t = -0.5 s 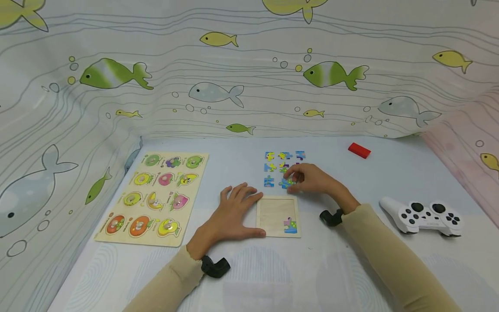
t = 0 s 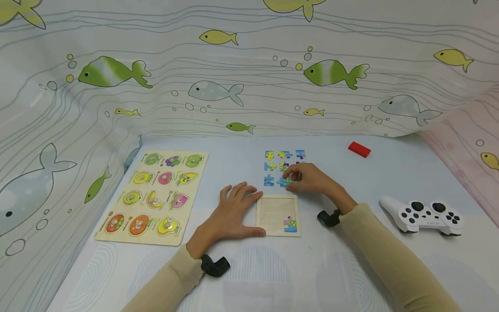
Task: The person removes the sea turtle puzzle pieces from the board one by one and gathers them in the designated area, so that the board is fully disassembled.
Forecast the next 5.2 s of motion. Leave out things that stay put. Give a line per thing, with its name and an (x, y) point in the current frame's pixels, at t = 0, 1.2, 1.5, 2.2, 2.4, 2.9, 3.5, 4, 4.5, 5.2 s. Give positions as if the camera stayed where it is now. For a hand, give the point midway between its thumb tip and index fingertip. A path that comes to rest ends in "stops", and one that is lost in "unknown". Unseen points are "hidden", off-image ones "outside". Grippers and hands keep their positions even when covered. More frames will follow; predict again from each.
blue, green and pink corner puzzle piece: (290, 225) (290, 225) (290, 225) (290, 225) (290, 225) (290, 224) (290, 225) (290, 224) (289, 221) (294, 203)
right hand: (281, 185) (283, 189) (280, 206) (282, 227) (282, 227) (282, 227) (284, 229) (283, 231) (283, 227) (287, 206)

